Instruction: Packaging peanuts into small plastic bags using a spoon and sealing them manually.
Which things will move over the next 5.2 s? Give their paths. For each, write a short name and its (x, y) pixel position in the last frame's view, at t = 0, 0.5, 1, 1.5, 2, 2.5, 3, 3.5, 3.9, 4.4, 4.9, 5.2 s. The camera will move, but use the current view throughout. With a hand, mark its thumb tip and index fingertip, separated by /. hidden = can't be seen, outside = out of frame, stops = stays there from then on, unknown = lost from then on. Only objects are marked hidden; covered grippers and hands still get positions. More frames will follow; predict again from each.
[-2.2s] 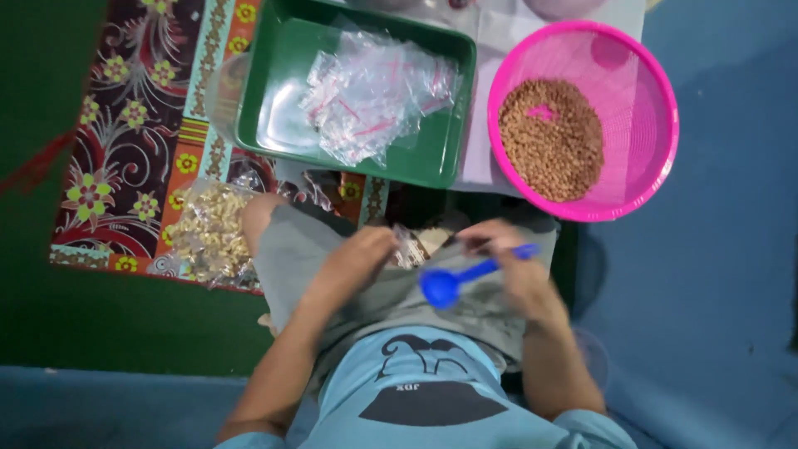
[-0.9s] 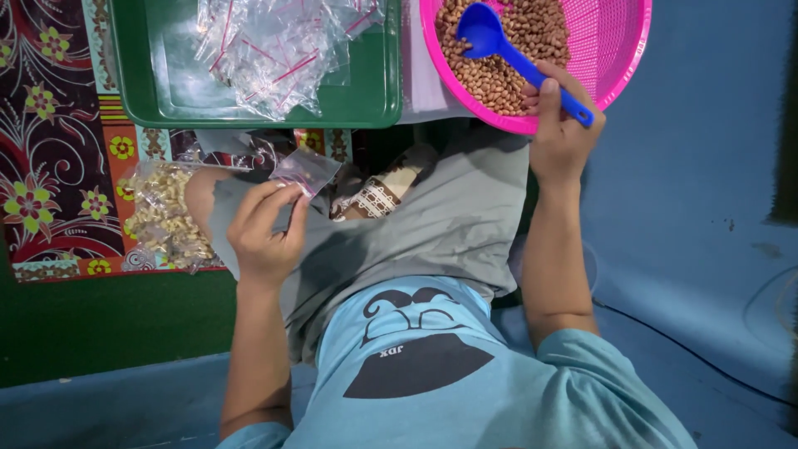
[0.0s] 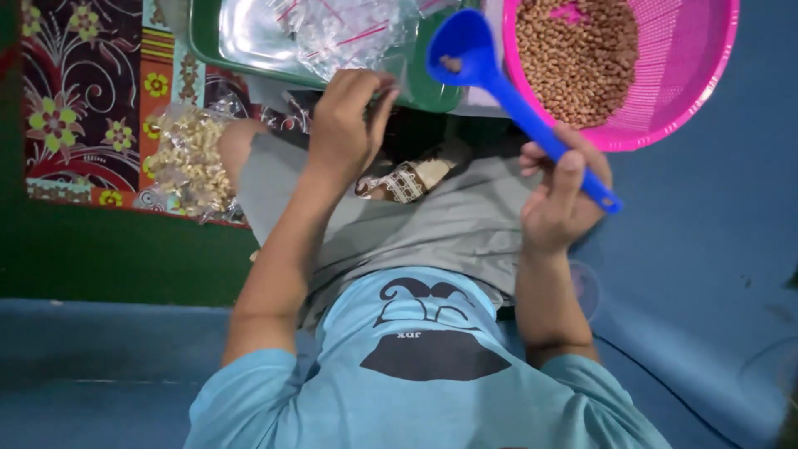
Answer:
blue plastic spoon: (514, 104) (450, 126) (529, 181) (454, 192) (457, 190) (730, 119) (450, 143) (538, 230) (539, 226) (532, 222) (525, 240) (473, 211)
small clear zip bag: (391, 85) (390, 90) (433, 177) (418, 197) (418, 194) outside hidden hidden hidden hidden hidden hidden
small clear zip bag: hidden hidden hidden hidden hidden hidden hidden hidden hidden (289, 43) (251, 38) (345, 146)
left hand: (393, 95)/(389, 82) (397, 100)/(377, 85) (431, 178)/(416, 174) (417, 198)/(413, 187) (415, 203)/(410, 194) (399, 203)/(396, 192) (408, 207)/(402, 204) (370, 77)/(355, 63) (331, 67)/(324, 53) (301, 57)/(279, 54) (279, 35)/(238, 73) (349, 104)/(336, 129)
right hand: (576, 156)/(566, 130) (467, 188)/(467, 172) (510, 176)/(492, 162) (423, 196)/(424, 190) (427, 201)/(429, 200) outside (412, 151)/(423, 132) (481, 193)/(491, 185) (488, 194)/(492, 186) (480, 193)/(485, 185) (466, 215)/(473, 204) (434, 224)/(447, 183)

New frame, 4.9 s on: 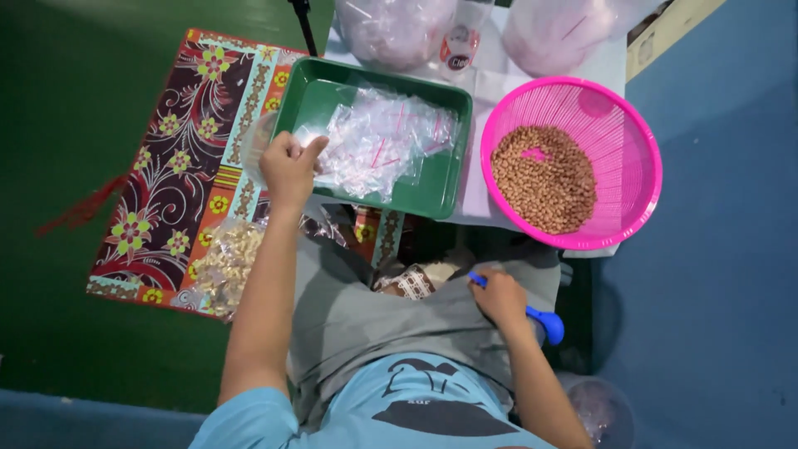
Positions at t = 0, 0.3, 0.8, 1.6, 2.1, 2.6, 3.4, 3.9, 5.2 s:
blue plastic spoon: (529, 311) (473, 271) (458, 293) (458, 270) (465, 282) (461, 267) (582, 221) (552, 165) (579, 162)
small clear zip bag: (309, 142) (368, 214) (420, 265) (423, 262) (423, 252) (430, 264) (390, 245) (384, 227) (391, 169)
left hand: (329, 140)/(297, 164) (374, 183)/(363, 202) (419, 275)/(405, 272) (421, 268)/(418, 263) (424, 265)/(420, 268) (419, 285)/(417, 280) (382, 255)/(384, 243) (375, 248)/(378, 232) (386, 183)/(383, 175)
right hand: (473, 286)/(479, 278) (440, 282)/(450, 248) (427, 264)/(432, 260) (421, 272)/(428, 262) (432, 263)/(434, 261) (443, 280)/(447, 280) (682, 224)/(623, 218) (565, 181)/(564, 170) (604, 182)/(597, 169)

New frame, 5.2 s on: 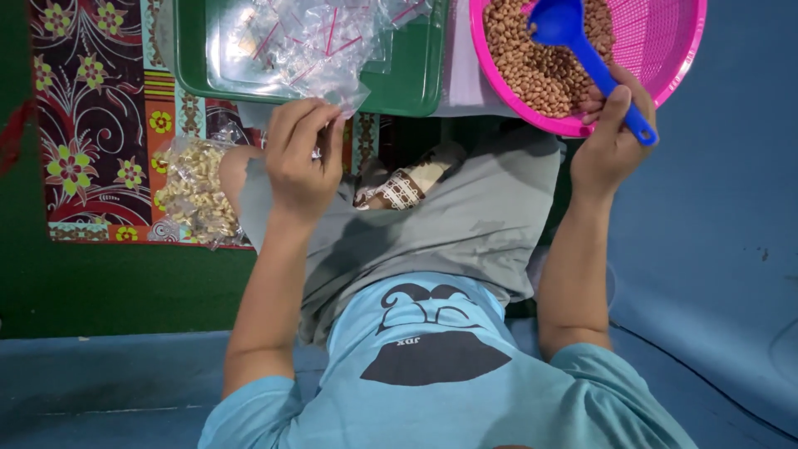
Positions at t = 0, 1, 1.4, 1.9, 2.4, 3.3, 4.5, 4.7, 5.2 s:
blue plastic spoon: (591, 62) (585, 72) (573, 77) (574, 84) (559, 93) (528, 189) (452, 210) (465, 192) (786, 71)
small clear zip bag: (345, 97) (353, 100) (362, 99) (360, 101) (368, 84) (377, 98) (407, 202) (417, 202) outside
left hand: (342, 118)/(335, 108) (354, 120)/(350, 110) (359, 117)/(359, 106) (361, 120)/(360, 111) (363, 91)/(356, 69) (380, 119)/(377, 107) (400, 207)/(403, 206) (403, 203)/(402, 196) (398, 219)/(400, 206)
right hand: (621, 90)/(612, 70) (612, 96)/(605, 79) (597, 95)/(593, 79) (608, 96)/(597, 85) (616, 124)/(598, 102) (611, 258)/(563, 212) (417, 209)/(421, 213) (429, 197)/(433, 199) outside

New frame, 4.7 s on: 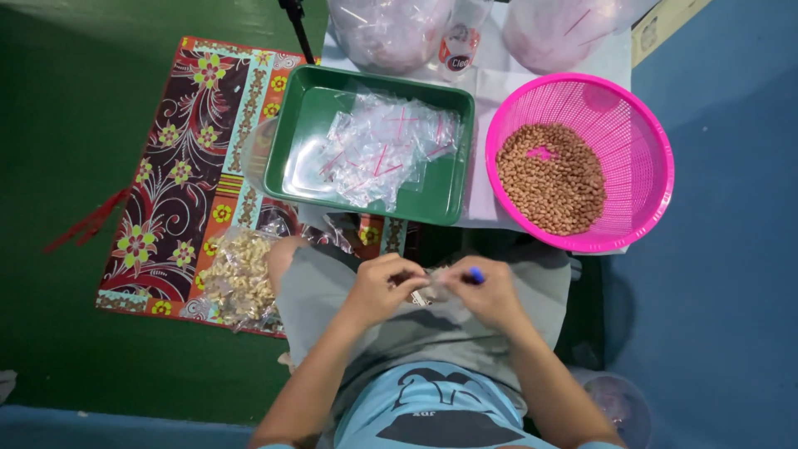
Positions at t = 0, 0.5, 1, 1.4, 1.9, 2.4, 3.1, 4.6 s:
blue plastic spoon: (476, 276) (710, 198) (463, 243) (551, 339) (534, 330) (509, 321) (468, 314) (479, 270)
small clear zip bag: (434, 282) (796, 237) hidden hidden hidden hidden hidden hidden
left hand: (422, 281)/(421, 275) (416, 296)/(418, 285) (389, 295)/(390, 283) (335, 153)/(322, 148) (295, 144)/(287, 143) (275, 147)/(276, 137) (416, 281)/(407, 272) (415, 276)/(416, 268)
right hand: (445, 278)/(448, 280) (769, 220)/outside (440, 261)/(443, 238) (457, 312)/(469, 298) (445, 314)/(454, 296) (426, 307)/(427, 292) (430, 284)/(432, 277) (443, 275)/(455, 270)

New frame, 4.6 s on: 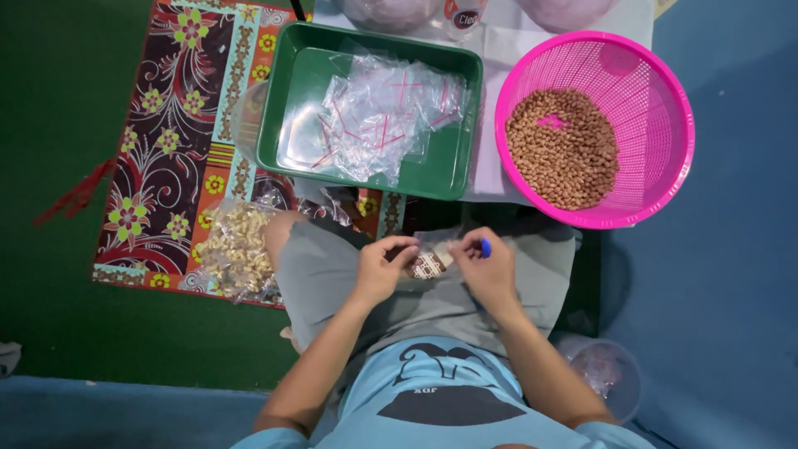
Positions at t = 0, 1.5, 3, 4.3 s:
blue plastic spoon: (484, 248) (496, 278) (585, 147) (476, 174)
small clear zip bag: (434, 249) (435, 268) (425, 245) (419, 147)
left hand: (419, 253)/(420, 245) (419, 291)/(425, 283) (412, 253)/(414, 242) (418, 156)/(407, 145)
right hand: (447, 252)/(459, 248) (446, 279)/(453, 277) (619, 166)/(612, 154) (499, 229)/(499, 210)

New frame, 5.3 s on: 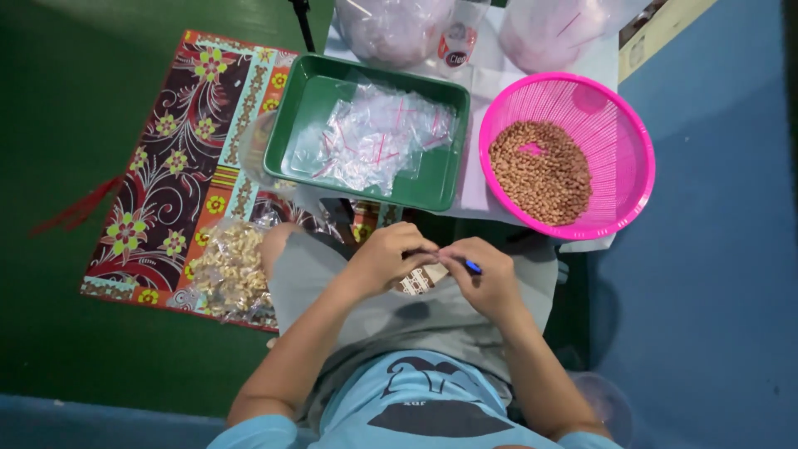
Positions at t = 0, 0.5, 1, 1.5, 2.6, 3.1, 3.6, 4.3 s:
blue plastic spoon: (473, 267) (562, 240) (516, 90) (527, 274) (535, 294) (527, 279) (525, 302) (529, 303)
small clear zip bag: (431, 259) (657, 211) hidden hidden hidden hidden hidden hidden
left hand: (435, 257)/(434, 252) (447, 259)/(449, 232) (470, 421)/(487, 436) (365, 420)/(367, 426) (409, 262)/(389, 244) (407, 267)/(391, 258) (407, 188)/(412, 180) (339, 106)/(339, 105)
right hand: (440, 259)/(442, 253) (636, 226)/(627, 222) (497, 89)/(511, 54) (498, 281)/(508, 278) (522, 281)/(523, 295) (512, 267)/(514, 280) (506, 267)/(509, 280) (505, 262)/(509, 276)

